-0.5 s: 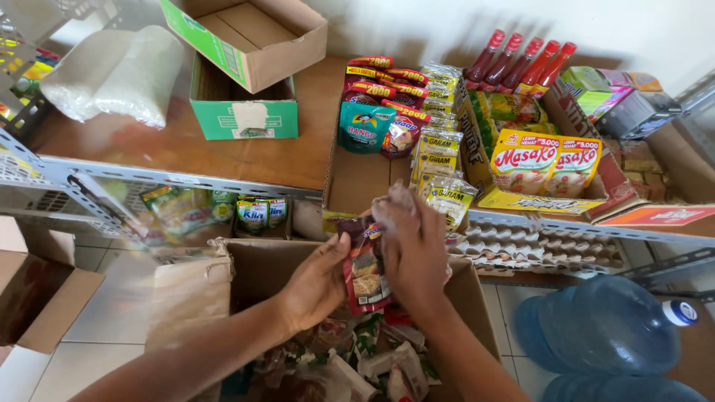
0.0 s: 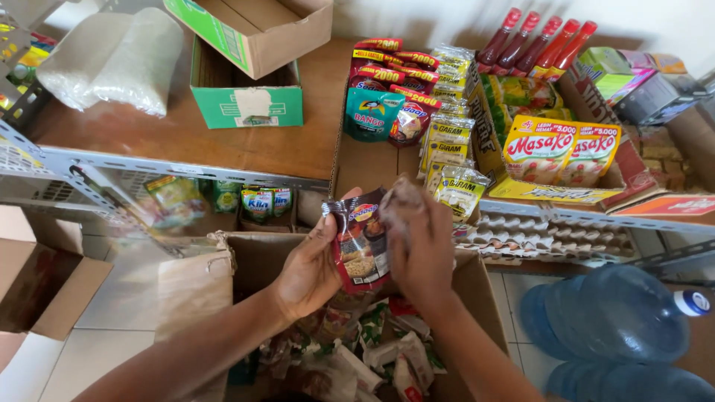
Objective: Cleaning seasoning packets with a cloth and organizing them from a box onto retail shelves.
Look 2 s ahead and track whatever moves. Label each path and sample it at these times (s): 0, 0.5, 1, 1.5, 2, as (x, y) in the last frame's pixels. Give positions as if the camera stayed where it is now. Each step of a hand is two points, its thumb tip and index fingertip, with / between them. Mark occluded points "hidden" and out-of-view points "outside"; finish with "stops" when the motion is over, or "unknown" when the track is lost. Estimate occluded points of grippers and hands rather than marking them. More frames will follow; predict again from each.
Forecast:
dark red Sedaap sauce pouch: (360, 242) (358, 238) (358, 200) (354, 233) (357, 236)
brownish-grey cleaning cloth: (403, 204) (418, 287) (385, 239) (392, 215) (400, 208)
left hand: (328, 215)/(359, 192) (312, 212)/(341, 189) (325, 226)/(307, 188) (329, 222)/(364, 220) (325, 216)/(374, 219)
right hand: (392, 228)/(383, 210) (399, 233)/(393, 210) (371, 250)/(378, 231) (383, 234)/(382, 213) (390, 226)/(382, 208)

